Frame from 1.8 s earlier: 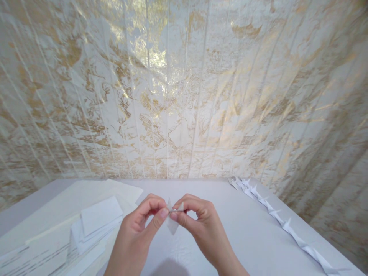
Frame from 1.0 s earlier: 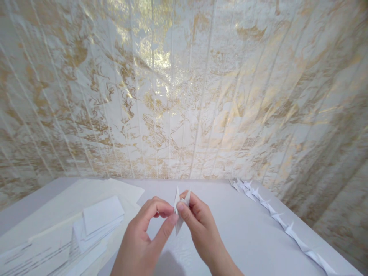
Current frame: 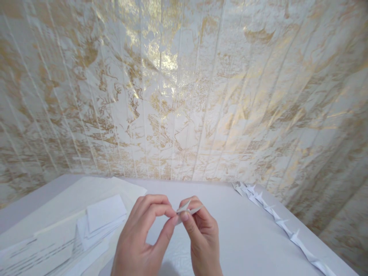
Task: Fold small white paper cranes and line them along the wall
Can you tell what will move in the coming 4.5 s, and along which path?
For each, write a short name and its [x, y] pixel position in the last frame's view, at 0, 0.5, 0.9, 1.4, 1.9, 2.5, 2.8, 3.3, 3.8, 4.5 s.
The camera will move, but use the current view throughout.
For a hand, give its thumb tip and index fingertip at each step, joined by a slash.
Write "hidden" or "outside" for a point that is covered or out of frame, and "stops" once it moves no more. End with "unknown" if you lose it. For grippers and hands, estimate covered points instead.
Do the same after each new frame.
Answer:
small white paper crane: [184, 210] [184, 212] [181, 215] [202, 198] [190, 217] [185, 213] [186, 213] [182, 216] [178, 220] [191, 223]
left hand: [171, 214]/[173, 220] [175, 215]/[176, 215] [176, 215]/[175, 226] [182, 213]/[186, 230] [180, 223]/[178, 235] [174, 216]/[170, 221] [173, 215]/[170, 222] [175, 216]/[167, 227] [175, 210]/[171, 227] [177, 214]/[173, 231]
right hand: [183, 211]/[182, 219] [184, 212]/[183, 218] [181, 211]/[182, 222] [202, 192]/[199, 195] [189, 202]/[191, 211] [176, 214]/[176, 220] [176, 213]/[173, 218] [178, 217]/[171, 219] [181, 216]/[174, 219] [177, 221]/[174, 226]

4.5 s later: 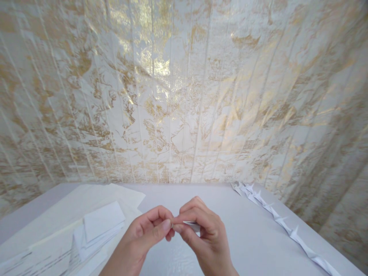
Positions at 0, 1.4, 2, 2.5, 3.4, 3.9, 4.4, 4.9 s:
small white paper crane: [187, 225] [184, 232] [172, 219] [179, 219] [177, 222] [176, 223] [178, 224] [179, 219]
left hand: [173, 218]/[170, 235] [176, 219]/[172, 228] [159, 204]/[158, 208] [168, 220]/[176, 210] [170, 218]/[170, 223] [168, 219]/[164, 228] [172, 218]/[165, 230] [174, 215]/[169, 225]
right hand: [173, 224]/[171, 229] [178, 210]/[180, 220] [182, 208]/[179, 201] [185, 207]/[178, 213] [182, 219]/[183, 224] [181, 218]/[184, 223] [181, 216]/[189, 224] [183, 213]/[187, 215]

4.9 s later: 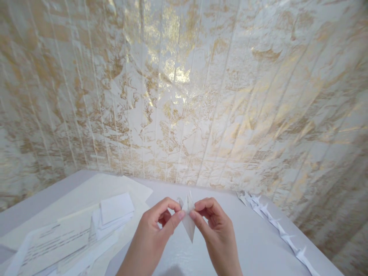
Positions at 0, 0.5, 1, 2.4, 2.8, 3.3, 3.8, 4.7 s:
small white paper crane: [188, 216] [185, 215] [187, 209] [192, 218] [194, 222] [193, 221] [193, 221] [193, 215]
left hand: [184, 211]/[179, 220] [182, 210]/[177, 221] [180, 215]/[176, 223] [181, 226]/[186, 215] [187, 221]/[186, 235] [198, 232]/[194, 245] [199, 231]/[203, 228] [196, 225]/[192, 239]
right hand: [192, 212]/[195, 213] [191, 214]/[195, 215] [192, 213]/[191, 222] [191, 214]/[193, 225] [200, 208]/[201, 232] [200, 207]/[202, 231] [208, 202]/[201, 218] [222, 198]/[220, 213]

